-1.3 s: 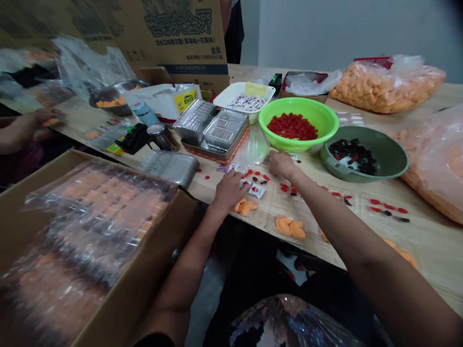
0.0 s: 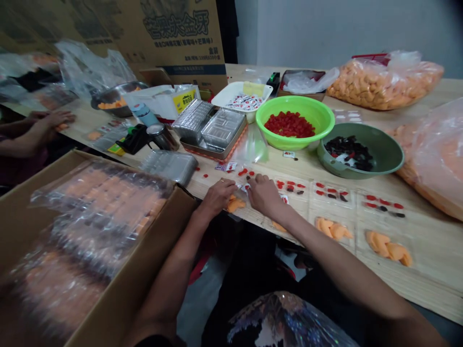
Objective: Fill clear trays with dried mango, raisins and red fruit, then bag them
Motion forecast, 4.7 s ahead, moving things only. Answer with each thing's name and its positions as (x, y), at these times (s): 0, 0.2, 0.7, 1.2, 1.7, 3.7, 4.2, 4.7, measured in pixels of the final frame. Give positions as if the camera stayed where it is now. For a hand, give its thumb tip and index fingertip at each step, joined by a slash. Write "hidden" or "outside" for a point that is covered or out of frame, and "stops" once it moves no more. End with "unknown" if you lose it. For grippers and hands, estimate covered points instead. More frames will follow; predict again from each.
small white sachet with red print: (244, 188) (240, 187) (256, 188) stops
small white sachet with red print: (289, 154) (289, 154) (290, 151) (296, 153) hidden hidden (296, 201) (296, 201)
small white sachet with red print: (231, 167) (231, 167) (231, 167) (235, 166) (239, 157) hidden (321, 200) (321, 200)
handful of white sachets: hidden hidden hidden hidden hidden hidden (246, 91) (288, 155)
left hand: (230, 191)/(239, 189) (224, 190)/(236, 186) (243, 204)/(243, 186) (232, 173)/(237, 166) (240, 160)/(241, 156) (248, 103)/(244, 101) (250, 90)/(248, 88) (279, 159)/(285, 156)
right hand: (253, 191)/(250, 185) (247, 194)/(241, 189) (287, 165)/(283, 159) (297, 162)/(295, 157) (316, 206)/(302, 198) unknown

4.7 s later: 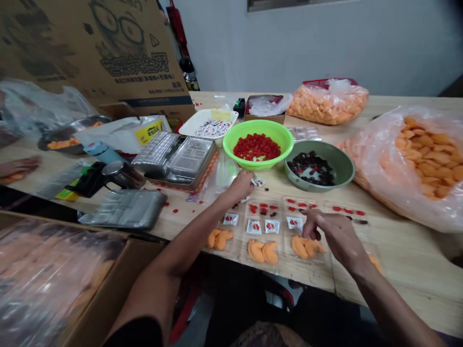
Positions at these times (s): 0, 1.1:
handful of white sachets: (257, 181) (268, 191)
left hand: (250, 185)/(256, 181) (327, 205)/(326, 201)
right hand: (320, 219)/(311, 243) (390, 234)/(384, 233)

